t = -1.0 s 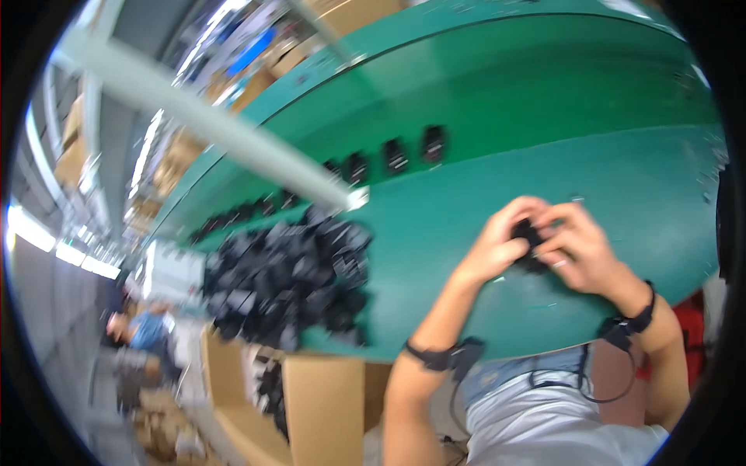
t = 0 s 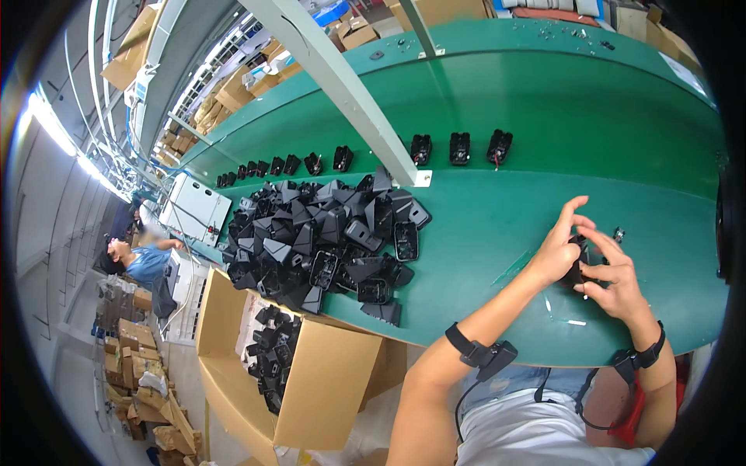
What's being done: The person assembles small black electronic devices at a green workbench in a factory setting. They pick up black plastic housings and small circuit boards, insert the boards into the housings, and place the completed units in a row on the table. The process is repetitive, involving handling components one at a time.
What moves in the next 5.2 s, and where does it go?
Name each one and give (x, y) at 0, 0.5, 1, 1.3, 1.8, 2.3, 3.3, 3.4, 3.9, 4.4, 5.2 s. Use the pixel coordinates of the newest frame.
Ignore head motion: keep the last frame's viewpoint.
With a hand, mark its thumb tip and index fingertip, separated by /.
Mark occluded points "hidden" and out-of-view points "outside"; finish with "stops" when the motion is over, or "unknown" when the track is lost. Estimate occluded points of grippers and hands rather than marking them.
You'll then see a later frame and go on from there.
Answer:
black plastic housing: (579, 261) (564, 153) (560, 144) stops
black plastic housing: hidden hidden hidden (513, 229) (582, 233) (575, 238) (594, 236) (595, 240) (598, 241) (596, 238) (603, 240)
small wired circuit board: hidden hidden hidden (617, 234) (622, 222) (591, 260) (591, 260) (592, 261) hidden hidden hidden
left hand: (571, 256)/(583, 199) (471, 233)/(459, 197) (421, 244)/(414, 224) (517, 235)/(508, 206) (585, 261)/(573, 201) (559, 213)/(571, 217) (590, 260)/(570, 246) (591, 261)/(571, 250) (587, 263)/(577, 244) (579, 254)/(584, 220) (581, 259)/(592, 223)
right hand: (580, 293)/(581, 272) (550, 177)/(551, 161) (585, 217)/(581, 201) (619, 248)/(614, 230) (609, 230)/(607, 220) (593, 264)/(596, 256) (593, 260)/(596, 253) (595, 262)/(597, 254) (589, 265)/(590, 251) (592, 258)/(586, 248) (605, 252)/(606, 258)

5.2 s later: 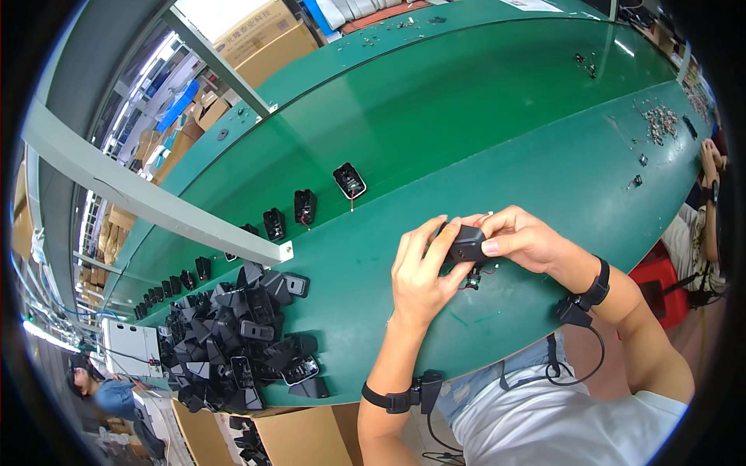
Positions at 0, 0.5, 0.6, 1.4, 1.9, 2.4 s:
black plastic housing: (464, 242) (459, 243) (461, 244) (390, 157) (380, 159) (380, 159)
small wired circuit board: (472, 280) (472, 280) (472, 280) (472, 280) (472, 280) (475, 251)
black plastic housing: (295, 285) (295, 285) (295, 285) (326, 277) (345, 272) (364, 267)
left hand: (462, 258)/(452, 223) (462, 252)/(453, 218) (465, 254)/(456, 220) (323, 248)/(299, 247) (331, 259)/(304, 248) (336, 231)/(317, 234)
right hand: (480, 243)/(485, 247) (479, 239)/(481, 248) (481, 238)/(482, 249) (404, 175)/(398, 165) (477, 273)/(462, 247) (477, 252)/(471, 239)

